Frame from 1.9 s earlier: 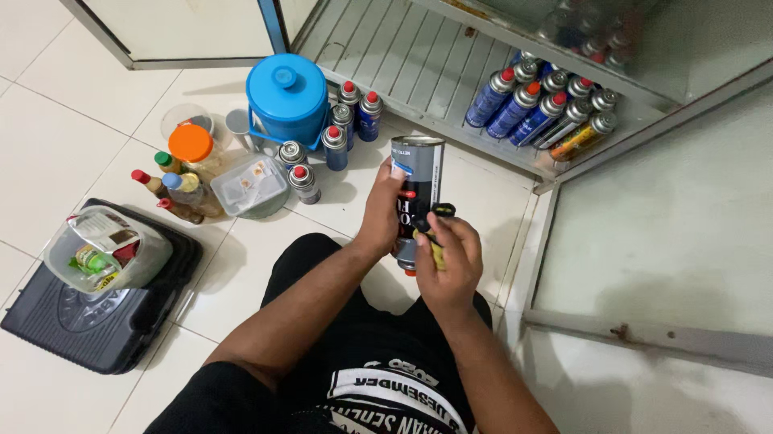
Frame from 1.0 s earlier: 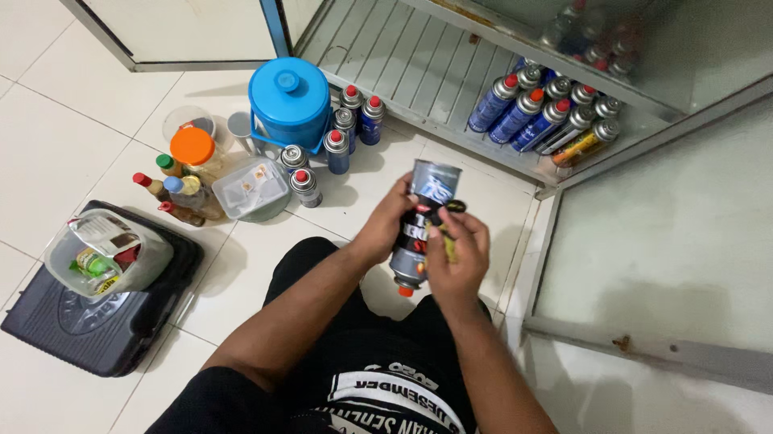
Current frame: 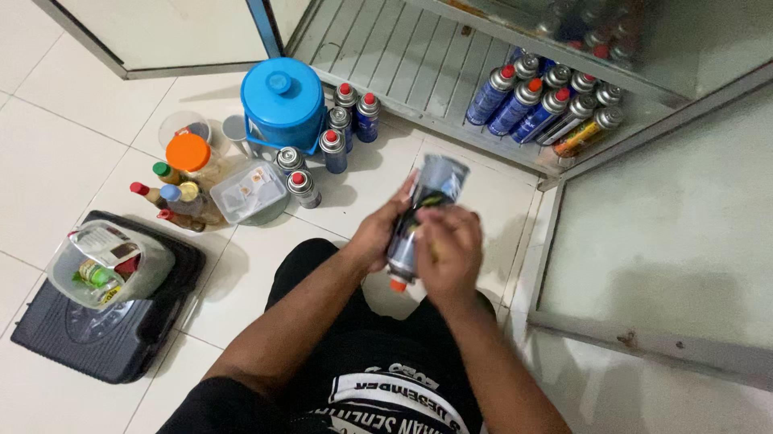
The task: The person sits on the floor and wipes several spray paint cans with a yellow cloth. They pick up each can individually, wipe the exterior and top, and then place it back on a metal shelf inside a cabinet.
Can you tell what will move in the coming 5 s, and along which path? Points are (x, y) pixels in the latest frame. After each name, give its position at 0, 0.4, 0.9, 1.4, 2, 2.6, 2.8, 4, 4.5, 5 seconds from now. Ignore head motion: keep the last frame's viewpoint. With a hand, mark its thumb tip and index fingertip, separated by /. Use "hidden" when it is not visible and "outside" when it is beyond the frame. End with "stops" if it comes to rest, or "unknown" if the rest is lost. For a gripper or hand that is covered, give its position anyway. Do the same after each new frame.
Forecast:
black and grey spray can: (423, 219) (420, 229) (419, 244) (430, 242) (473, 251) (498, 155) (487, 119) outside (511, 9) outside
yellow and black cloth: (432, 229) (433, 221) (438, 210) (440, 213) (463, 221) (456, 209) (449, 186) (543, 98) (551, 79) (547, 77)
left hand: (405, 194)/(421, 170) (405, 204)/(433, 196) (414, 209)/(435, 208) (411, 213)/(431, 202) (435, 219)/(447, 206) (447, 192)/(429, 171) (443, 163)/(428, 152) (491, 43)/(473, 64) (482, 47)/(470, 58) (490, 70)/(482, 54)
right hand: (419, 232)/(419, 216) (423, 233)/(426, 218) (424, 230)/(430, 224) (426, 227)/(430, 216) (469, 221)/(470, 208) (470, 180)/(469, 176) (463, 158)/(461, 157) (496, 62)/(514, 51) (504, 47)/(509, 31) (499, 62)/(517, 26)

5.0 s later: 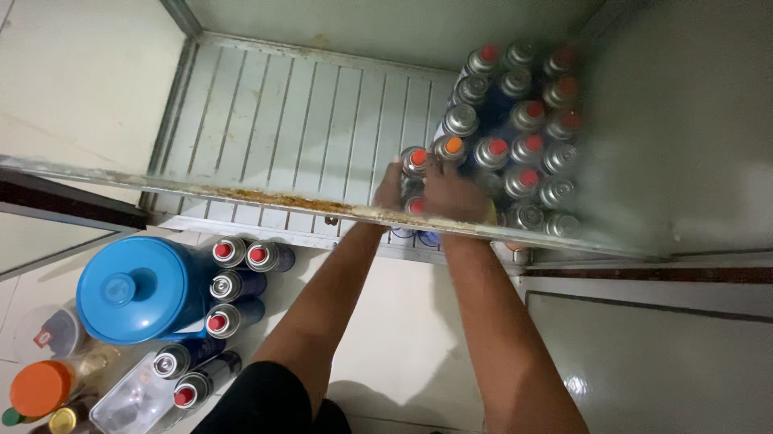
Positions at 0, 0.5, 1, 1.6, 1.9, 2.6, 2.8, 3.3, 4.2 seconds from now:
black and grey spray can: (414, 165) (423, 164) (417, 172) (417, 172) (417, 172) (417, 172) (417, 172) (417, 172) (419, 129)
yellow and black cloth: (488, 212) (492, 245) (509, 272) (433, 248) (429, 250) (446, 238) (449, 237) (443, 237) (432, 295)
dark blue spray can with orange cap: (431, 229) (431, 229) (431, 229) (436, 225) (435, 227) (435, 214) (437, 214) (448, 212) (448, 212)
left hand: (419, 192)/(408, 159) (400, 159)/(426, 162) (395, 151)/(424, 152) (386, 199)/(388, 194) (397, 230)/(436, 234) (422, 219)/(440, 228) (424, 216)/(443, 226) (394, 223)/(398, 227) (396, 128)/(395, 125)
right hand: (423, 203)/(434, 150) (422, 199)/(441, 165) (437, 234)/(456, 214) (422, 248)/(442, 222) (418, 248)/(436, 224) (435, 230)/(449, 216) (438, 230)/(451, 206) (433, 237)/(452, 206) (420, 296)/(442, 264)

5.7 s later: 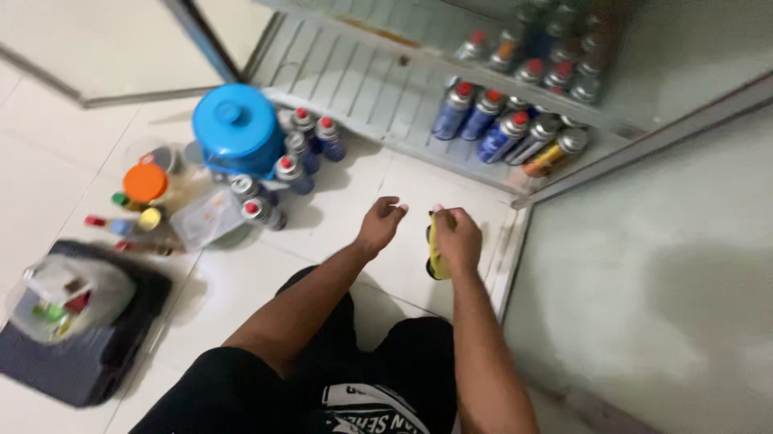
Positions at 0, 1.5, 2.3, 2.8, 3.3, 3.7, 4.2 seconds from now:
yellow and black cloth: (437, 251) (372, 220) (373, 243) (406, 257) (410, 274) (388, 302) (379, 303)
light blue spray can: (295, 175) (297, 171) (381, 229) (385, 284) (380, 303) (375, 310) (359, 318)
left hand: (404, 208)/(397, 201) (309, 185)/(305, 169) (363, 243)/(370, 226) (376, 278)/(396, 275) (369, 278)/(400, 287) (362, 287)/(395, 278) (351, 304)/(382, 271)
right hand: (436, 210)/(441, 220) (382, 197)/(384, 192) (379, 233)/(398, 213) (404, 260)/(434, 230) (410, 277)/(438, 246) (393, 311)/(406, 275) (379, 310)/(394, 279)

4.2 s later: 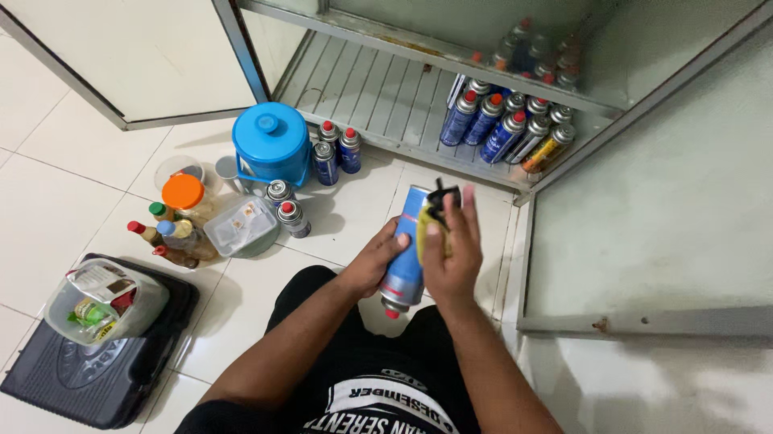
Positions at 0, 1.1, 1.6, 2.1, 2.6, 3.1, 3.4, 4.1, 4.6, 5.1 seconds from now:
yellow and black cloth: (432, 221) (421, 109) (443, 54) (432, 53) (431, 63) (424, 80) (457, 36) (431, 78) (419, 96) (411, 59)
light blue spray can: (409, 247) (400, 142) (417, 98) (423, 74) (422, 79) (417, 73) (426, 88) (423, 87) (426, 90) (416, 71)
left hand: (404, 233)/(420, 221) (396, 105)/(416, 120) (414, 58)/(435, 66) (412, 29)/(437, 47) (412, 34)/(434, 52) (406, 38)/(428, 53) (418, 48)/(441, 66) (410, 51)/(439, 78) (417, 51)/(444, 79) (400, 40)/(429, 60)
right hand: (432, 228)/(445, 198) (419, 113)/(429, 88) (445, 54)/(453, 25) (430, 61)/(434, 27) (427, 72)/(432, 40) (419, 89)/(419, 58) (454, 42)/(462, 14) (420, 83)/(420, 61) (410, 104)/(408, 78) (403, 63)/(400, 43)

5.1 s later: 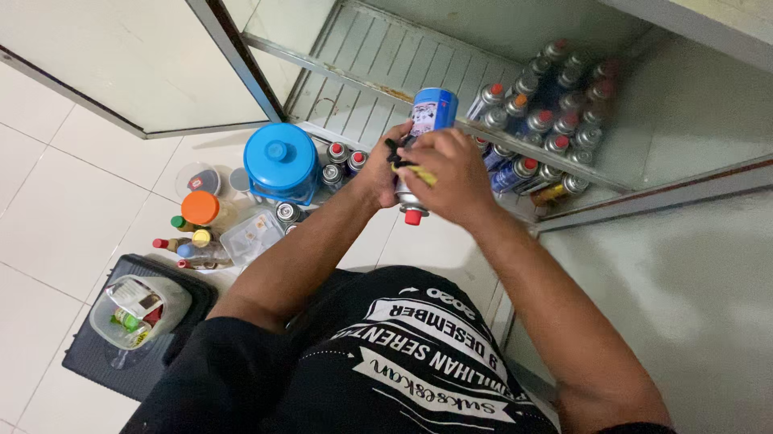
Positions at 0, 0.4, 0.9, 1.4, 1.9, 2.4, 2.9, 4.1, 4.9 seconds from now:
yellow and black cloth: (414, 169) (406, 177) (412, 178) (413, 183) (463, 139) (507, 101) (480, 80) (481, 87) (479, 89)
light blue spray can: (424, 152) (416, 153) (423, 163) (420, 165) (436, 154) (466, 105) (470, 94) (471, 99) (469, 101)
left hand: (408, 121)/(438, 140) (401, 123)/(432, 142) (404, 134)/(431, 149) (405, 133)/(434, 152) (449, 184)/(436, 131) (469, 137)/(461, 79) (480, 120)/(464, 63) (474, 130)/(470, 71) (475, 130)/(470, 72)
right hand: (407, 173)/(404, 153) (396, 181)/(395, 161) (403, 183)/(401, 163) (403, 189)/(398, 173) (459, 137)/(459, 122) (506, 93)/(510, 74) (483, 91)/(482, 72) (480, 107)/(476, 91) (473, 111)/(471, 97)

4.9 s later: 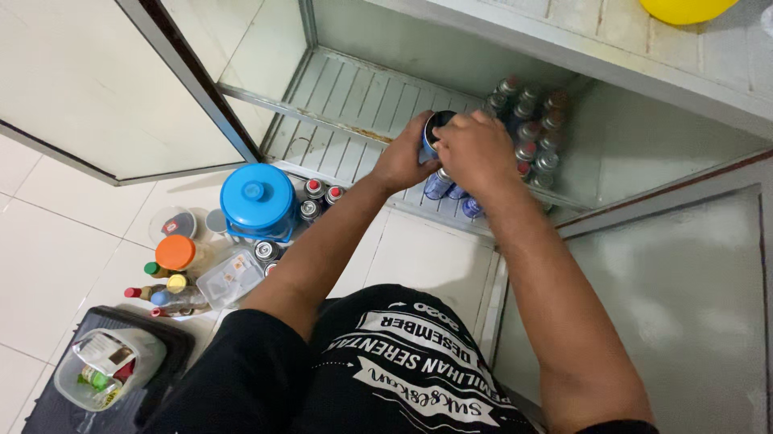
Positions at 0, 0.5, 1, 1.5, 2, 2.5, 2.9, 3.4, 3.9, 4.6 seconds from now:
yellow and black cloth: (443, 128) (443, 143) (447, 134) (447, 133) (490, 124) (441, 135) (435, 136) (453, 137) (436, 156) (439, 160)
light blue spray can: (436, 137) (438, 141) (438, 144) (438, 145) (440, 139) (437, 143) (430, 145) (432, 159) stops
left hand: (443, 164)/(435, 113) (441, 167)/(435, 114) (442, 169)/(437, 120) (441, 169)/(436, 116) (441, 166)/(429, 114) (439, 168)/(431, 118) (434, 171)/(426, 120) (428, 181)/(429, 133) (431, 182)/(433, 136) (432, 183)/(434, 137)
right hand: (439, 147)/(437, 135) (451, 150)/(446, 140) (454, 147)/(454, 137) (446, 147)/(445, 141) (484, 122)/(486, 108) (439, 160)/(439, 148) (439, 159)/(435, 151) (446, 147)/(444, 135) (440, 177)/(436, 167) (439, 184)/(437, 174)

